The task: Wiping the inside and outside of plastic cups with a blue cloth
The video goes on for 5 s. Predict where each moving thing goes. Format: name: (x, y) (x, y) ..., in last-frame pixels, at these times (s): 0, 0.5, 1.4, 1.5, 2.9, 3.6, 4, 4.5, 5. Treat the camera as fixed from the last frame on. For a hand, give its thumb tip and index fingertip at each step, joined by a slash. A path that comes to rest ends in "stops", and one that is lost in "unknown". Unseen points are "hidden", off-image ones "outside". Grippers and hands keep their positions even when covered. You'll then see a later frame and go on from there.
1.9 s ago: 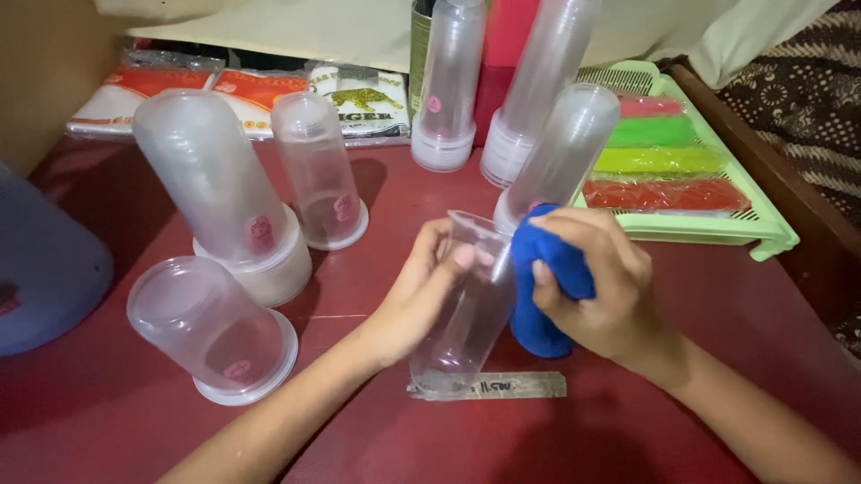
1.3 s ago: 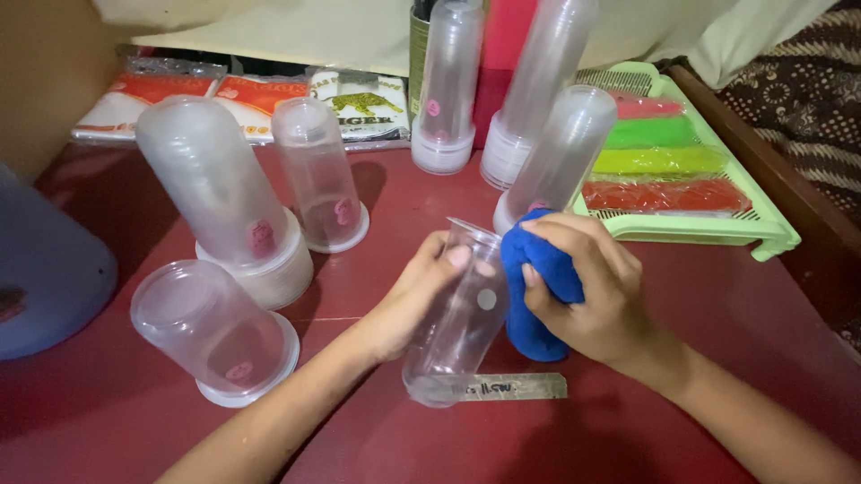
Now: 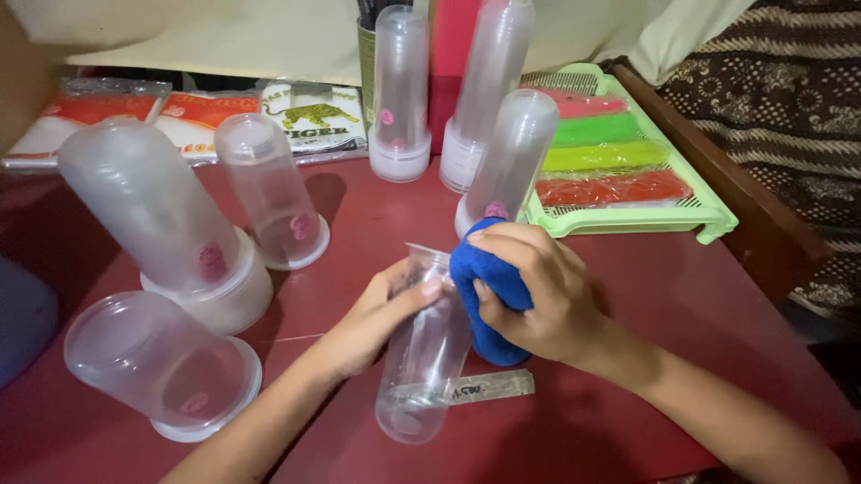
clear plastic cup with pink sticker: (426, 346) (425, 343) (422, 333) (419, 335) (418, 339) (417, 329) (412, 339) (414, 335) (425, 327)
left hand: (444, 282)/(454, 270) (430, 279)/(446, 250) (419, 252)/(444, 246) (428, 269)/(446, 249) (404, 239)/(438, 249) (440, 276)/(431, 244) (431, 277)/(447, 257) (414, 264)/(440, 249) (406, 248)/(448, 259)
right hand: (475, 280)/(478, 240) (482, 283)/(481, 239) (485, 276)/(486, 231) (482, 287)/(485, 237) (498, 282)/(495, 231) (485, 282)/(485, 238) (483, 289)/(482, 241) (470, 273)/(467, 231) (482, 262)/(483, 220)

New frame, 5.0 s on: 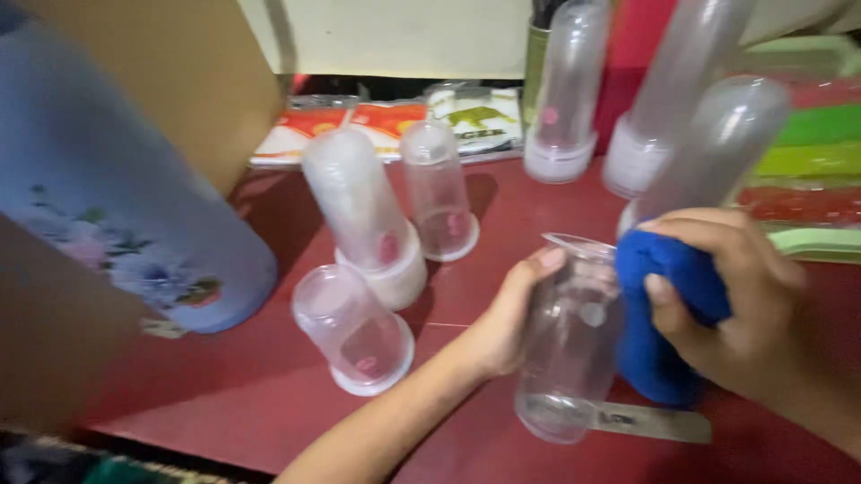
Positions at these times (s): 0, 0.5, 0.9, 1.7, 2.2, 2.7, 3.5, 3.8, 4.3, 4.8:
clear plastic cup with pink sticker: (572, 339) (569, 340) (561, 337) (533, 294) (521, 278) (534, 273) (528, 275) (531, 276) (497, 238) (498, 240)
blue cloth: (665, 309) (658, 307) (666, 307) (604, 337) (586, 355) (597, 336) (570, 384) (585, 364) (612, 389) (561, 371)
left hand: (560, 254)/(605, 271) (579, 282)/(599, 249) (537, 234)/(594, 233) (496, 210)/(540, 224) (458, 211)/(530, 229) (503, 230)/(545, 260) (479, 231)/(551, 262) (488, 235)/(532, 264) (452, 192)/(495, 211) (446, 197)/(469, 197)
right hand: (652, 278)/(657, 233) (655, 289)/(650, 238) (667, 286)/(661, 236) (604, 386)/(583, 337) (595, 422)/(569, 375) (578, 329)/(563, 333) (556, 392)/(552, 398) (578, 382)/(562, 385) (594, 427)/(575, 383) (556, 416)/(516, 352)

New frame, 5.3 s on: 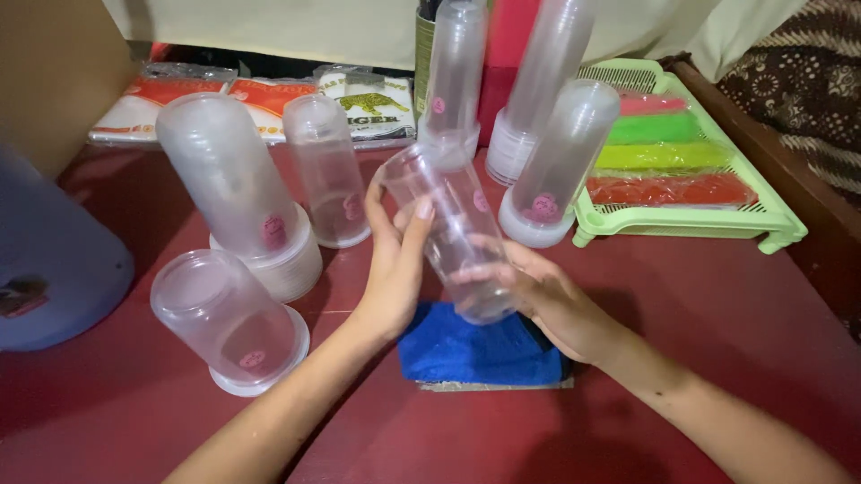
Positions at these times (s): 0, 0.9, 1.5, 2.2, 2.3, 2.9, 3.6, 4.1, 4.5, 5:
clear plastic cup with pink sticker: (455, 231) (469, 200) (550, 184) (492, 176) (469, 195) (451, 258) (475, 246) (451, 242) (425, 215) (419, 191)
left hand: (428, 205)/(384, 171) (425, 212)/(375, 173) (473, 250)/(476, 208) (429, 215)/(374, 156) (434, 216)/(362, 160) (390, 195)/(468, 218) (417, 196)/(497, 241) (398, 198)/(477, 241) (366, 172)/(416, 170) (362, 164)/(388, 154)
right hand: (505, 270)/(472, 237) (515, 260)/(545, 193) (627, 201)/(663, 163) (560, 233)/(596, 181) (512, 262)/(560, 195) (477, 326)/(451, 405) (495, 295)/(500, 291) (471, 337)/(474, 319) (473, 316)/(468, 301) (470, 299)/(476, 260)

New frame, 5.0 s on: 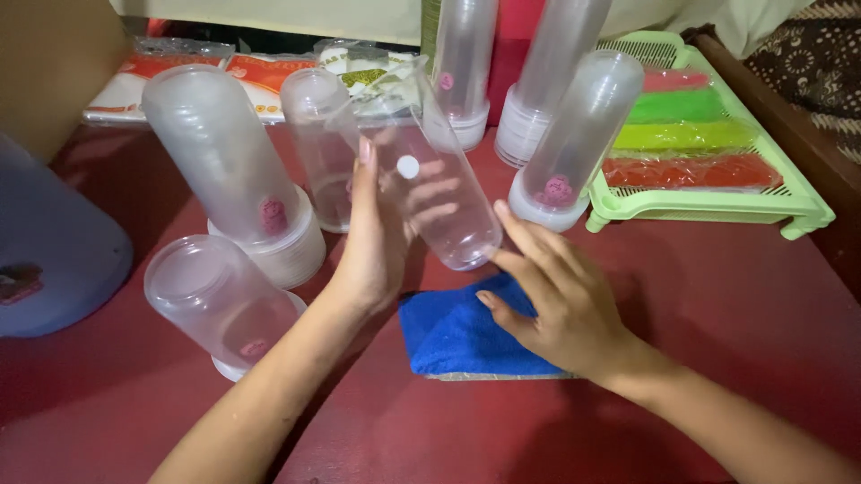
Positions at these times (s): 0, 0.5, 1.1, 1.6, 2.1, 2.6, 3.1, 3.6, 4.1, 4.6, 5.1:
clear plastic cup with pink sticker: (424, 175) (492, 183) (520, 183) (505, 94) (297, 52) (311, 115) (318, 139) (323, 146) stops
left hand: (362, 145)/(390, 135) (396, 179)/(447, 232) (445, 205)/(439, 221) (431, 203)/(431, 216) (426, 219)/(405, 217) (430, 225)/(407, 225) (439, 234)/(419, 229) (450, 244)/(437, 247) (488, 246)/(470, 228) (574, 239)/(528, 164) (559, 236)/(531, 163)
right hand: (479, 290)/(485, 249) (566, 229)/(603, 211) (603, 187)/(621, 147) (514, 120)/(573, 50) (300, 49)/outside (318, 113)/(310, 19) (322, 137)/(308, 60) (330, 154)/(326, 55) (580, 114)/(689, 5) (551, 170)/(594, 118) (562, 136)/(599, 127)

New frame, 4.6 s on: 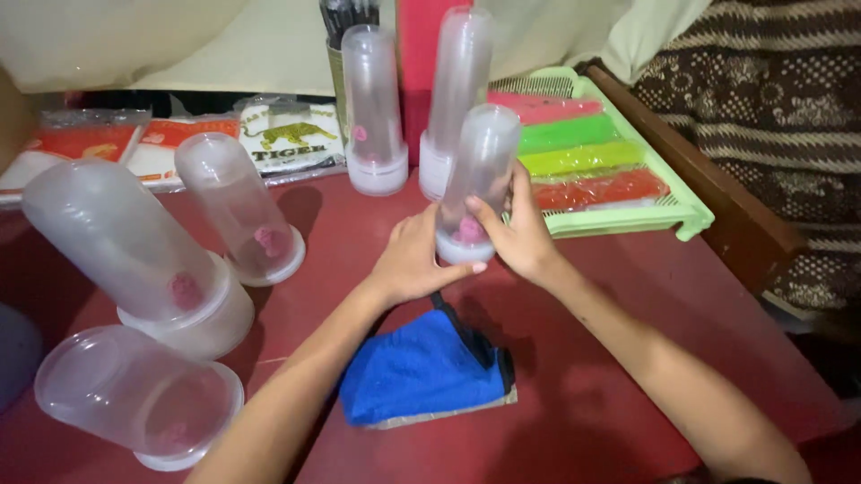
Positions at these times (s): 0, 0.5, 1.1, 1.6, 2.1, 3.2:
clear plastic cup with pink sticker: (480, 175) (495, 173) (477, 168) (479, 165) (620, 93) (545, 91)
left hand: (490, 268)/(445, 201) (478, 267)/(447, 200) (466, 257)/(426, 186) (460, 248)/(428, 188) (472, 255)/(436, 198) (489, 239)/(450, 164)
right hand: (468, 204)/(499, 154) (464, 177)/(498, 165) (456, 164)/(482, 155) (469, 159)/(480, 152) (611, 85)/(649, 32) (571, 91)/(587, 64)

